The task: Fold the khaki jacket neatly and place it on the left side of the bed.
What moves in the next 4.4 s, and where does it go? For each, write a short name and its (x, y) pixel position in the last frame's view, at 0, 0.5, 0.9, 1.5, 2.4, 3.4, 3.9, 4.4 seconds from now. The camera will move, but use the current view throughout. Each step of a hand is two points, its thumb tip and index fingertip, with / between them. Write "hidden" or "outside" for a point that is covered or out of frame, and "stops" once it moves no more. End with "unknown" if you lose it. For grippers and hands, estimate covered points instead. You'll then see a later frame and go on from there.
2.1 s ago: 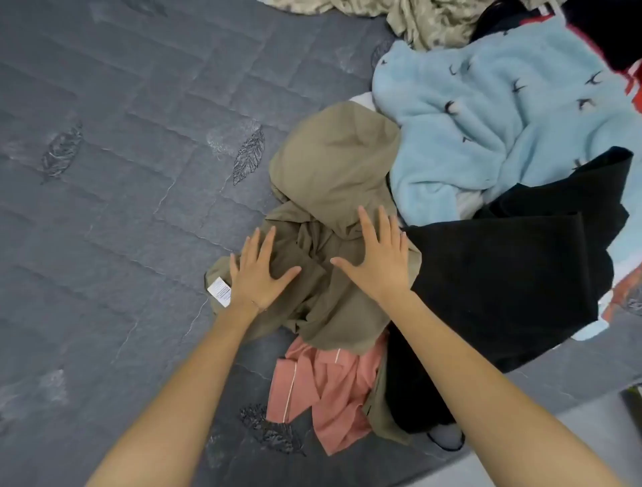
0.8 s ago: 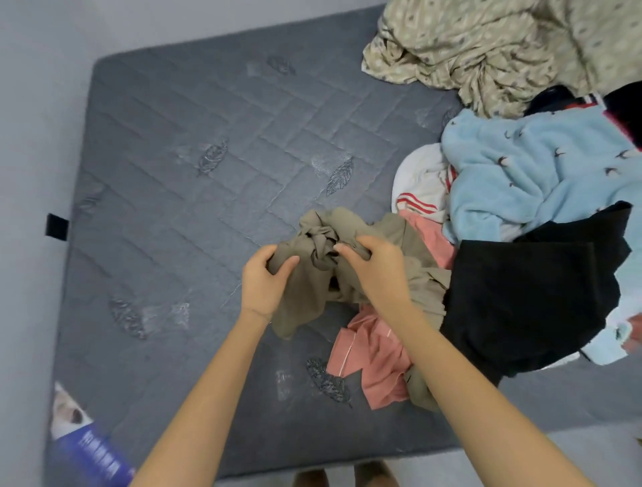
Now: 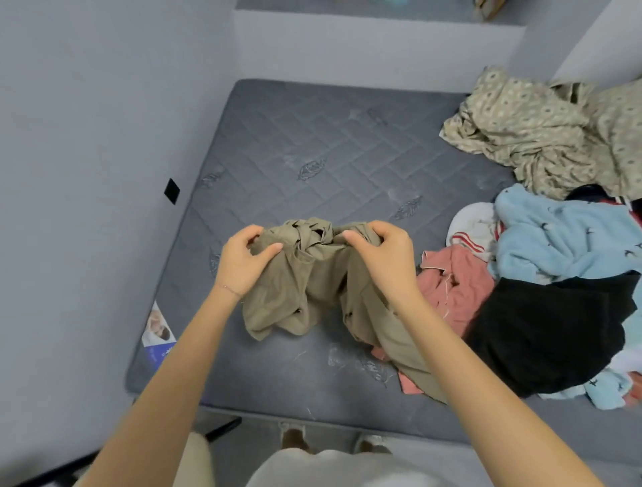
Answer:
khaki hooded jacket: (321, 271) (260, 291) (225, 295) (261, 317) (262, 312) (261, 288) (259, 273) (267, 274)
left hand: (280, 243)/(272, 244) (230, 297)/(225, 290) (243, 268)/(234, 228) (241, 242)/(249, 243) (256, 253)/(257, 223) (242, 213)/(247, 209) (216, 205)/(213, 198) (261, 224)/(262, 221)
right hand: (344, 230)/(371, 251) (275, 228)/(296, 252) (246, 224)/(262, 244) (286, 281)/(298, 287) (265, 215)/(283, 233) (280, 220)/(290, 211) (267, 203)/(267, 204) (267, 183)/(268, 183)

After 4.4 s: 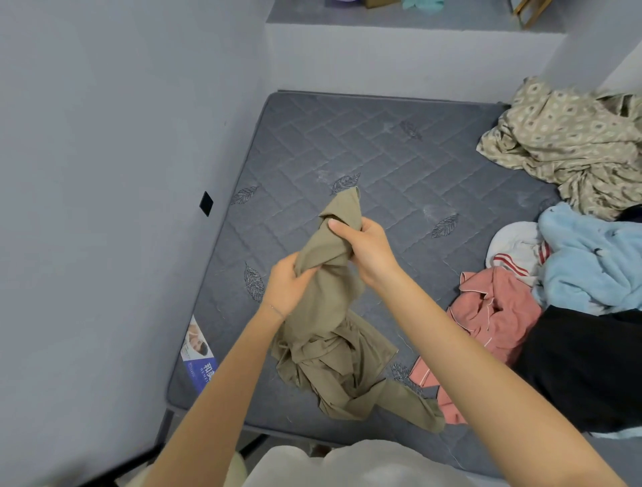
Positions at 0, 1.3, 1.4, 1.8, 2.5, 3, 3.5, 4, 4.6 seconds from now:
khaki hooded jacket: (329, 316) (364, 166) (386, 138) (438, 214) (410, 286) (395, 305) (425, 292) (433, 296) (434, 299)
left hand: (319, 261)/(319, 257) outside outside (406, 9)/(396, 47) (431, 128)/(401, 149) (398, 230)/(389, 244) (391, 267)/(399, 270) (423, 307)/(420, 294) (390, 257)/(382, 266)
right hand: (329, 223)/(330, 223) outside outside outside/(565, 19) (441, 166)/(418, 174) (416, 241)/(409, 250) (471, 228)/(466, 224) (503, 228)/(495, 225) (498, 252)/(500, 252)

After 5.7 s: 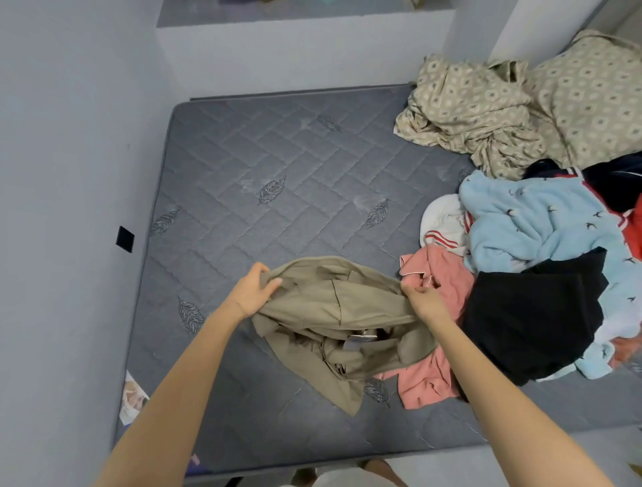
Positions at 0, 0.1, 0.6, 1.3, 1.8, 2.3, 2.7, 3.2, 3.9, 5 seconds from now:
khaki hooded jacket: (336, 321) (334, 323) (298, 375) hidden hidden (273, 329) (291, 289) (302, 313) (304, 317) (328, 304)
left hand: (281, 282)/(270, 278) (282, 303)/(267, 277) (201, 297)/(195, 302) unknown
right hand: (400, 284)/(409, 303) (386, 282)/(398, 297) (382, 320)/(392, 348) unknown

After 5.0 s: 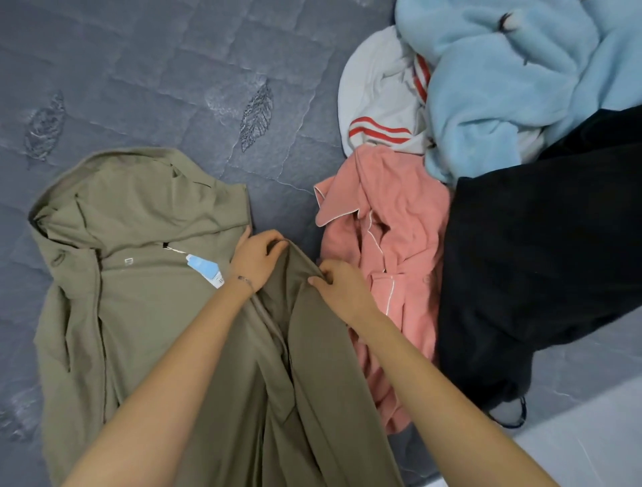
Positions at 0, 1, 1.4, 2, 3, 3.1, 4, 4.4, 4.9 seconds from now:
khaki hooded jacket: (191, 331) (204, 343) (215, 348) (238, 325) (186, 361) (186, 361) (186, 361) (191, 359) (155, 398)
left hand: (280, 238)/(281, 246) (378, 272)/(380, 253) (409, 249)/(403, 254) (412, 216)/(410, 227) (297, 287)/(279, 248) (241, 313)/(218, 276) outside/(29, 468) outside outside
right hand: (311, 278)/(325, 287) (397, 286)/(399, 298) (438, 311)/(448, 313) (592, 275)/(632, 290) (375, 271)/(393, 223) (305, 293)/(324, 239) (21, 469)/(1, 424) (43, 482)/(48, 447) outside

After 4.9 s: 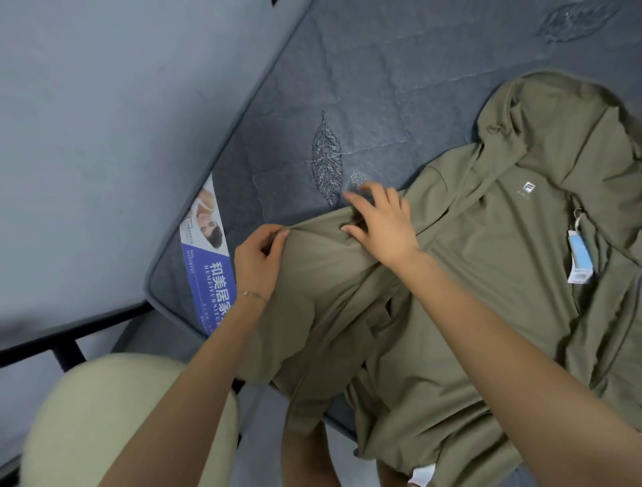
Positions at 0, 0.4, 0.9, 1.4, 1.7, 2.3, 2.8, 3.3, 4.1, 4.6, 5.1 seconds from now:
khaki hooded jacket: (481, 301) (467, 289) (458, 286) (456, 282) (457, 272) (470, 290) (470, 290) (470, 290) (458, 292) (467, 300) (460, 305)
left hand: (283, 232)/(290, 233) (261, 150)/(265, 152) (255, 201)/(250, 195) (230, 188)/(234, 193) (220, 132)/(224, 132) (356, 182)/(353, 155) (421, 253)/(417, 222) (413, 199)/(418, 174) (419, 172)/(421, 147) (484, 234)/(488, 225) (481, 217)/(484, 214)
right hand: (344, 226)/(348, 195) (350, 143)/(352, 145) (387, 129)/(390, 144) (384, 128)/(389, 136) (393, 107)/(396, 122) (424, 179)/(460, 157) (457, 281)/(496, 262) (431, 250)/(447, 245) (488, 253)/(489, 259) (449, 317)/(459, 316) (433, 337)/(433, 345)

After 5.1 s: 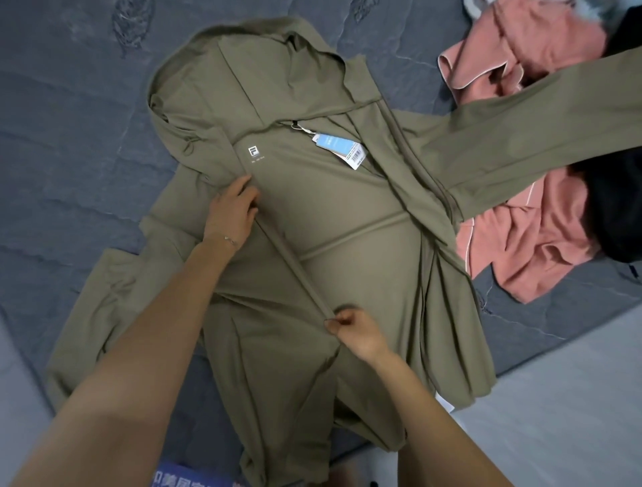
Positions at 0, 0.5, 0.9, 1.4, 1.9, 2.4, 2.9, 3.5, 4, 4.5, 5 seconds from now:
khaki hooded jacket: (326, 266) (330, 259) (328, 258) (325, 265) (317, 279) (313, 275) (313, 275) (313, 275) (313, 272) (306, 273) (294, 271)
left hand: (250, 208)/(252, 202) (270, 222)/(264, 193) (293, 380)/(271, 364) (277, 450)/(256, 443) outside (293, 432)/(261, 417) (322, 313)/(287, 281) (384, 207)/(372, 169) (403, 160)/(401, 164) (331, 180)/(336, 179) (270, 208)/(256, 196)
right hand: (326, 322)/(329, 331) (354, 329)/(351, 329) (353, 377)/(351, 378) (372, 410)/(375, 402) (369, 430)/(371, 433) (378, 395)/(375, 352) (379, 298)/(388, 244) (431, 211)/(458, 181) (432, 212)/(432, 215) (394, 243)/(400, 240) (337, 265)/(346, 269)

